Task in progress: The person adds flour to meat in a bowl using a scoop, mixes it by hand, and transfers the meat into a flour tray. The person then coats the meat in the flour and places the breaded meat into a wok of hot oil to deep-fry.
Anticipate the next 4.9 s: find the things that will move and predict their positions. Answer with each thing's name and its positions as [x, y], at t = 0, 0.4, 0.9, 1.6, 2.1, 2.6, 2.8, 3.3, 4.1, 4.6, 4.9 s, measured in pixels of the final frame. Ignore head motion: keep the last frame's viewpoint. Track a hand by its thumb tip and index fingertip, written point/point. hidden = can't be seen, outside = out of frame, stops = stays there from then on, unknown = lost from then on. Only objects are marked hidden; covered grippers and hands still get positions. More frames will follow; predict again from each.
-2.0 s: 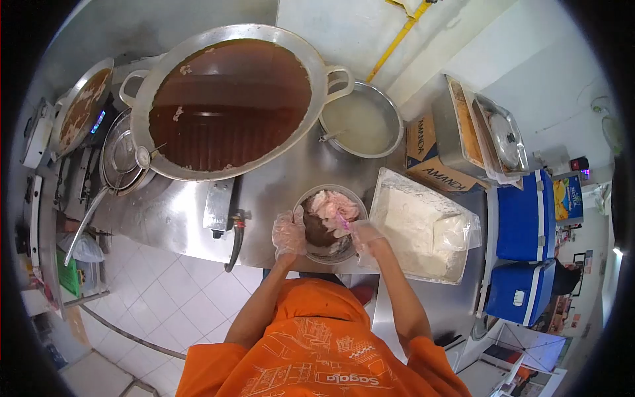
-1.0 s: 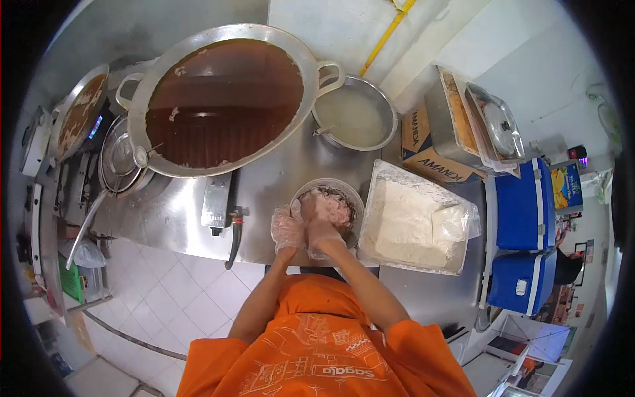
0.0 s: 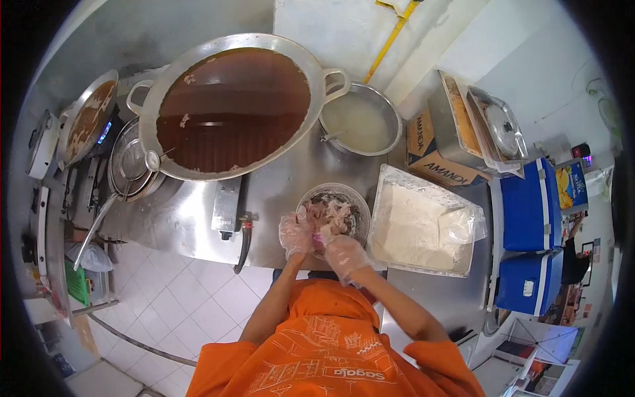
pink plastic scoop: [319, 239] [340, 240] [339, 220] [340, 223] [340, 225] [336, 211] hidden hidden hidden hidden hidden
pile of raw pink meat: [328, 216] [325, 223] [326, 206] [326, 213] [323, 222] [331, 228] [328, 228] [335, 209] [338, 223] [330, 238] [329, 226]
left hand: [302, 211]/[298, 218] [302, 210]/[298, 219] [298, 212]/[297, 223] [299, 214]/[296, 222] [296, 210]/[294, 219] [301, 212]/[298, 223] [303, 211]/[299, 219] [309, 226]/[295, 216] [303, 214]/[295, 217] [309, 214]/[298, 214] [316, 214]/[308, 203]
right hand: [333, 244]/[332, 233] [344, 235]/[347, 237] [344, 230]/[342, 233] [332, 242]/[328, 237] [347, 223]/[352, 223] [348, 221]/[349, 219] [349, 242]/[351, 243] [342, 233]/[346, 239] [351, 247]/[357, 245] [341, 244]/[344, 238] [324, 250]/[325, 249]

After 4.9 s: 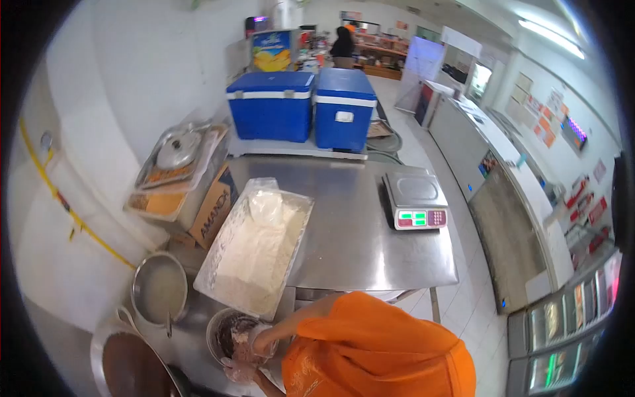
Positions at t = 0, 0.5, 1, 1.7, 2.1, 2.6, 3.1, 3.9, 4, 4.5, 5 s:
round metal mixing bowl: [239, 339] [238, 339] [236, 345] [237, 349] [236, 349] [240, 345] [240, 348] [240, 346] [241, 345] [230, 361] [205, 272]
pink plastic scoop: hidden hidden hidden [226, 346] [250, 354] [260, 346] [228, 340] [257, 339] [261, 339] [217, 343] [208, 255]
pile of raw pink meat: [241, 343] [230, 336] [236, 337] [247, 353] [240, 349] [241, 344] [250, 352] [244, 333] [249, 337] [230, 361] [215, 277]
left hand: [229, 353]/[221, 358] [226, 355]/[223, 359] [223, 365]/[230, 368] [225, 371]/[231, 375] [227, 368]/[233, 371] [230, 366]/[236, 370] [227, 368]/[233, 372] [229, 367]/[236, 370] [231, 366]/[235, 369] [227, 379]/[219, 382] [197, 282]/[186, 271]
right hand: [263, 350]/[262, 349] [242, 346]/[241, 341] [249, 358]/[252, 355] [238, 343]/[238, 341] [258, 351]/[260, 349] [261, 340]/[263, 336] [235, 331]/[232, 328] [268, 343]/[266, 340] [267, 332]/[266, 328] [232, 332]/[222, 328] [233, 257]/[231, 255]

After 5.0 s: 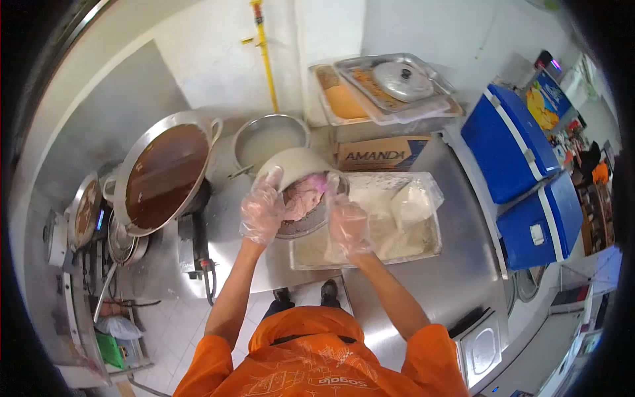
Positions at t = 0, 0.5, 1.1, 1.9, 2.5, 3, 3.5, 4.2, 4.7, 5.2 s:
round metal mixing bowl: [297, 193] [350, 198] [352, 203] [358, 196] [376, 199] [420, 308] [430, 312] stops
pink plastic scoop: [319, 184] [346, 218] [345, 222] [343, 227] [386, 217] [420, 335] stops
pile of raw pink meat: [302, 201] [340, 229] [335, 239] [338, 242] [338, 242] [338, 242] [338, 242] [315, 248] [299, 255] [299, 255]
clear plastic bag of flour: [415, 200] [415, 200] [415, 200] [415, 200] [415, 200] [415, 200] [415, 200] [392, 204] [375, 211] [335, 228]
rectangular flour tray: [365, 220] [365, 220] [365, 220] [365, 220] [365, 220] [365, 220] [365, 220] [337, 226] [327, 231] [327, 231]
left hand: [278, 192]/[281, 175] [334, 217]/[332, 219] [336, 220]/[347, 203] [337, 213]/[349, 200] [354, 203]/[360, 182] [396, 294]/[391, 293] [396, 273]/[382, 272] [309, 284]/[301, 271] [370, 209]/[367, 206] [330, 213]/[336, 206]
right hand: [332, 211]/[334, 208] [357, 234]/[358, 229] [356, 237]/[357, 235] [364, 240]/[365, 232] [405, 237]/[403, 230] [450, 335]/[441, 330] [472, 307]/[475, 309] [397, 211]/[395, 214] [391, 215]/[391, 208] [373, 214]/[356, 212]

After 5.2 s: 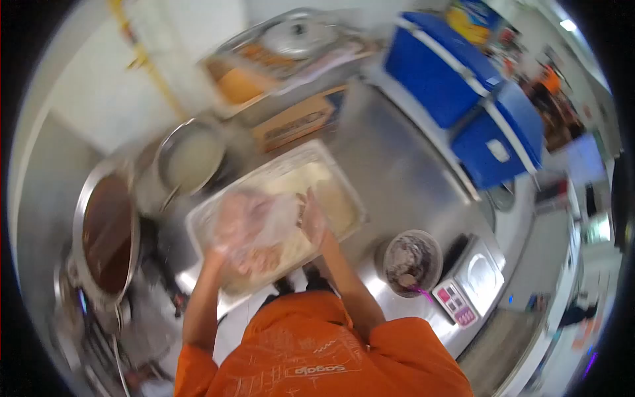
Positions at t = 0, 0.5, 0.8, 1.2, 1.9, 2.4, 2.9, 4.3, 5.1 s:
clear plastic bag of flour: [276, 218] [254, 209] [256, 212] [247, 222] [250, 218] [250, 225] [306, 202] [320, 175] [320, 175]
left hand: [255, 215]/[259, 204] [203, 220]/[207, 214] [214, 240]/[219, 237] [204, 254]/[207, 250] [207, 243]/[207, 238] [206, 249]/[208, 247] [261, 214]/[261, 199] [299, 184]/[291, 183] [248, 258]/[249, 259]
right hand: [308, 191]/[291, 193] [284, 198]/[287, 180] [250, 214]/[254, 189] [233, 228]/[236, 202] [240, 214]/[251, 190] [240, 222]/[246, 202] [326, 195]/[328, 193] [337, 200]/[343, 191] [225, 226]/[255, 187]

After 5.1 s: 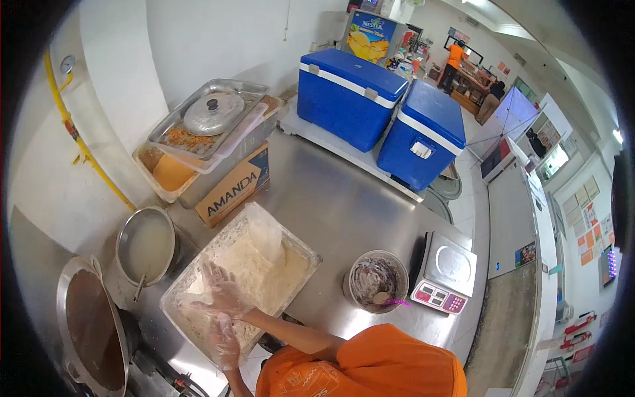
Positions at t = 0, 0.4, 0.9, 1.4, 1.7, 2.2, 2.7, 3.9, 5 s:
pile of raw pink meat: hidden hidden [223, 325] [219, 302] [214, 315] [225, 312] [217, 313] [213, 309] [212, 308]
left hand: [224, 324]/[226, 325] [244, 333]/[244, 337] [224, 332]/[210, 331] [224, 338]/[213, 334] [222, 345]/[216, 345] [208, 320]/[202, 315] [217, 322]/[214, 316] [203, 326]/[200, 322] [208, 318]/[203, 316]
right hand: [195, 300]/[210, 260] [221, 288]/[217, 272] [229, 318]/[227, 308] [248, 296]/[252, 292] [228, 313]/[234, 307] [236, 292]/[237, 284] [235, 302]/[241, 296] [239, 291]/[235, 285] [232, 302]/[229, 299]

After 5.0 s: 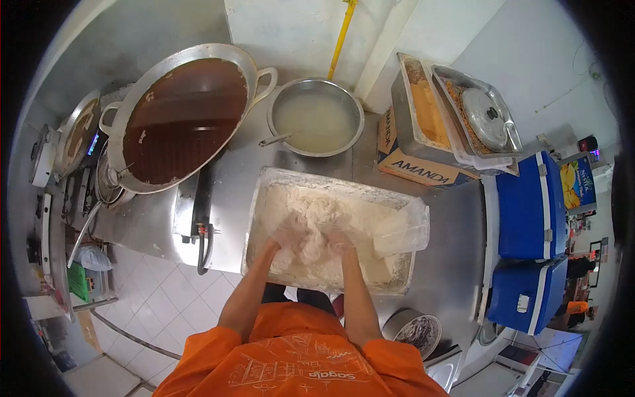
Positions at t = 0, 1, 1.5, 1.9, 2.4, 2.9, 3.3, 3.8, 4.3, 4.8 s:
pile of raw pink meat: [316, 226] [319, 226] [323, 232] [320, 230] [322, 236] [318, 236] [323, 236] [319, 234] [322, 241] [321, 232]
left hand: [308, 231]/[303, 223] [291, 246]/[282, 227] [292, 232]/[288, 218] [303, 232]/[300, 215] [299, 222]/[299, 213] [300, 225]/[297, 217] [310, 221]/[311, 216] [302, 218]/[303, 212] [295, 233]/[288, 216] [304, 238]/[297, 231]
right hand: [328, 234]/[327, 228] [335, 250]/[336, 240] [336, 246]/[334, 237] [338, 240]/[336, 234] [338, 236]/[337, 233] [333, 229]/[336, 225] [336, 235]/[334, 229] [334, 227]/[332, 220] [337, 243]/[340, 236] [339, 240]/[350, 230]

